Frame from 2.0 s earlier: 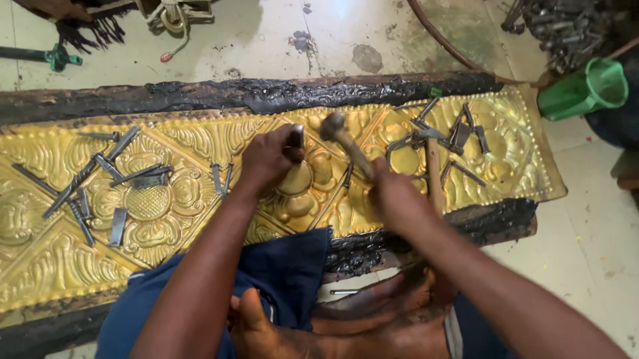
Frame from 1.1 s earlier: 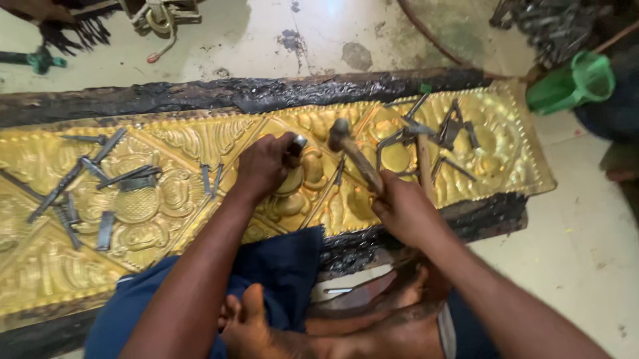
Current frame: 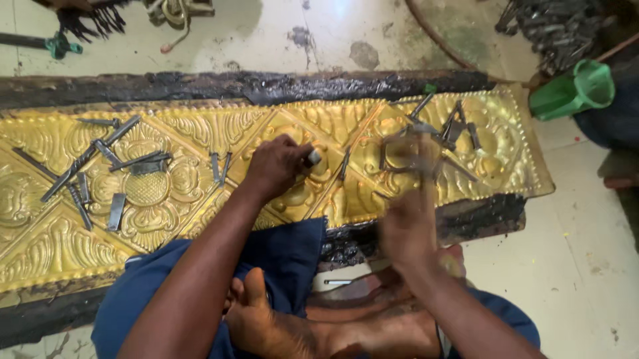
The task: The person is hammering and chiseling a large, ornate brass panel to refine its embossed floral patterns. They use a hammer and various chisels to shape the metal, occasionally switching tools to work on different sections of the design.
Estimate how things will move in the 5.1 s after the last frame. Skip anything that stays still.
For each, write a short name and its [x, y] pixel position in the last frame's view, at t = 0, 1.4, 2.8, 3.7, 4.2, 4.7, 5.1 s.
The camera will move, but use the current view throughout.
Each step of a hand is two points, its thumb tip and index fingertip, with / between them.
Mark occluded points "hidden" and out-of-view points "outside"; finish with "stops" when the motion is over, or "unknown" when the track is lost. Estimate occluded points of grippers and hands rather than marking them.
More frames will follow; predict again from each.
flat steel chisel: [312, 158] [297, 136] [272, 137] [275, 170] [270, 146] [282, 175] [287, 176]
heavy hammer with dark wooden handle: [421, 179] [544, 141] [318, 152] [351, 161] [381, 163] [483, 141] [427, 170]
left hand: [308, 169]/[311, 154] [296, 147]/[295, 129] [278, 149]/[277, 141] [283, 167]/[284, 161] [282, 163]/[282, 147] [286, 175]/[288, 166] [291, 177]/[288, 167]
right hand: [402, 199]/[411, 195] [401, 161]/[409, 149] [349, 168]/[350, 158] [371, 192]/[377, 182] [371, 197]/[382, 190] [401, 190]/[408, 167] [383, 187]/[395, 164]

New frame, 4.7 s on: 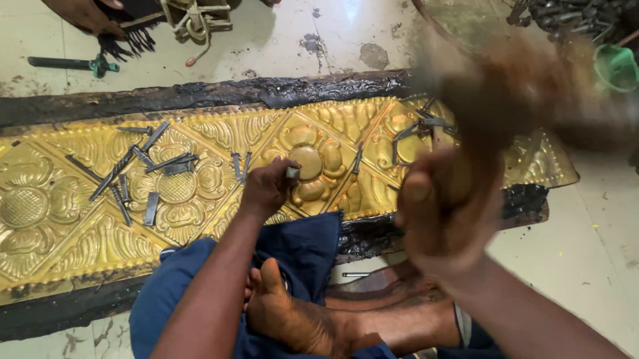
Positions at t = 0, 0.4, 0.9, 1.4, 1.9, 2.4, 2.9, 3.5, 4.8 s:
flat steel chisel: [292, 174] [297, 175] [304, 168] [271, 130] [274, 140] [284, 132] [298, 133] [309, 133] hidden
heavy hammer with dark wooden handle: [479, 130] [427, 162] [364, 177] [403, 159] [340, 127] [358, 90] [445, 67] [362, 136] [464, 168]
left hand: [295, 173]/[297, 164] [300, 175]/[298, 166] [305, 175]/[302, 171] [276, 140]/[274, 131] [286, 140]/[282, 137] [288, 140]/[283, 133] [298, 136]/[295, 131] [308, 138]/[306, 135] [244, 163]/[222, 153]
right hand: [400, 182]/[407, 160] [386, 180]/[397, 157] [381, 185]/[382, 183] [393, 182]/[402, 179] [356, 144]/[357, 140] [365, 133]/[364, 112] [401, 124]/[395, 110] [377, 160]/[378, 141] [471, 189]/[481, 168]

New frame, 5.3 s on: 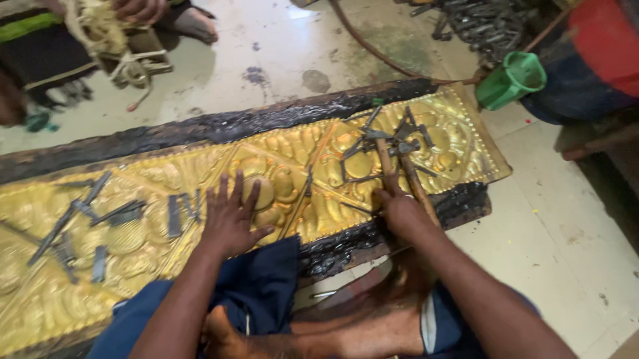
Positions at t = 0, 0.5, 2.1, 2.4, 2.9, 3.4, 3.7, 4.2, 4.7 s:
small hammer with light wooden handle: [387, 175] [394, 184] [458, 29] [428, 64] [438, 112] [440, 132] stops
metal divider compass: hidden hidden hidden hidden [395, 40] [395, 40] [394, 43] [372, 129] [343, 243]
left hand: [272, 233]/[261, 180] [269, 249]/[265, 187] [227, 231]/[236, 216] [241, 225]/[251, 195] [274, 239]/[262, 180] [258, 219]/[262, 184] [250, 209]/[258, 190] [265, 222]/[271, 188] [269, 243]/[268, 186]
right hand: [385, 209]/[377, 193] [393, 228]/[404, 205] [451, 58]/[457, 50] [437, 71]/[434, 69] [456, 140]/[457, 131] [421, 55]/[417, 48] [395, 69]/[397, 65] [422, 78]/[425, 78] [346, 231]/[346, 221]

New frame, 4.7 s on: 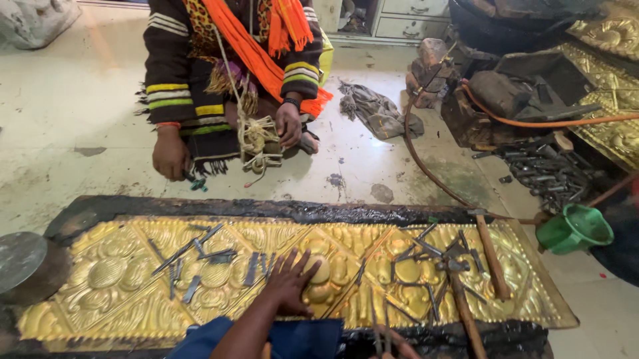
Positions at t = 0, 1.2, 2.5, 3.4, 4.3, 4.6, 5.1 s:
metal divider compass: [382, 337] [338, 311] [334, 318] [352, 323] [338, 278] [329, 276] [329, 270]
left hand: [309, 318]/[319, 261] [322, 290]/[325, 284] [321, 295]/[316, 292] [312, 283]/[309, 276] [298, 268]/[296, 265] [299, 267]/[298, 262] [302, 265]/[299, 261]
right hand: [387, 326]/[387, 315] [357, 320]/[368, 320] [357, 318]/[358, 318] [361, 327]/[363, 321] [349, 302]/[350, 286] [336, 290]/[339, 278] [334, 294]/[334, 281]

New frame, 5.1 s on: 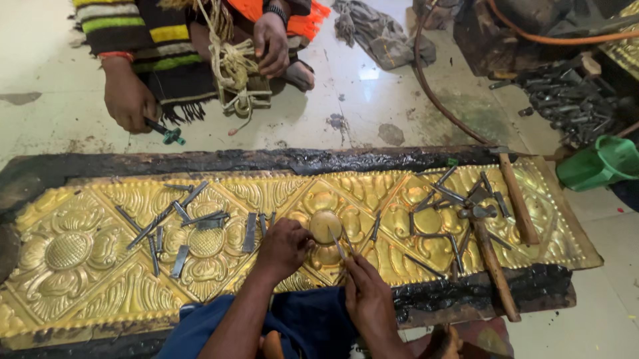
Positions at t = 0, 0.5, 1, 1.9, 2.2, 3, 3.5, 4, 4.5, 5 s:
left hand: [314, 245]/[311, 241] [315, 240]/[317, 223] [325, 250]/[323, 234] [313, 234]/[309, 226] [313, 233]/[309, 226] [313, 234]/[311, 226] [313, 234]/[312, 226] [312, 229]/[309, 221] [311, 234]/[310, 226] [312, 234]/[311, 226]
right hand: [351, 276]/[350, 261] [355, 282]/[355, 266] [359, 280]/[361, 263] [349, 286]/[348, 263] [350, 288]/[350, 265] [351, 291]/[350, 270] [350, 283]/[348, 262] [348, 283]/[353, 253] [350, 291]/[356, 256] [342, 292]/[351, 260]

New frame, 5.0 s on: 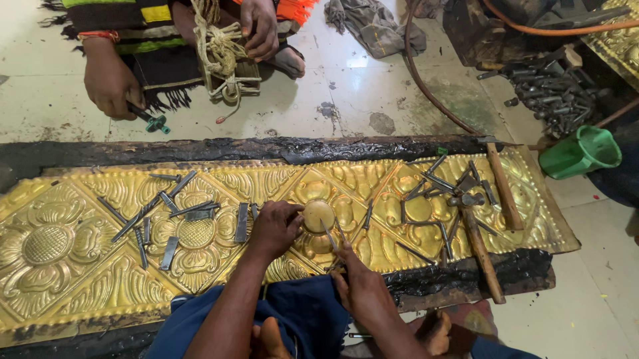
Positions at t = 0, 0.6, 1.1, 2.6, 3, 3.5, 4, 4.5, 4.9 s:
metal divider compass: [335, 240] [336, 238] [334, 235] [334, 240] [334, 236] [332, 239] [332, 241] [314, 238] [312, 237]
left hand: [302, 218]/[301, 210] [302, 218]/[301, 210] [301, 218]/[300, 209] [302, 219]/[301, 212] [303, 220]/[301, 212] [301, 219]/[299, 211] [290, 226]/[290, 218] [290, 230]/[288, 222] [289, 231]/[288, 224]
right hand: [334, 274]/[342, 243] [339, 271]/[347, 241] [341, 274]/[335, 246] [337, 276]/[339, 242] [340, 272]/[335, 240] [342, 275]/[335, 247] [340, 277]/[336, 251] [316, 276]/[310, 246] [314, 272]/[308, 247]

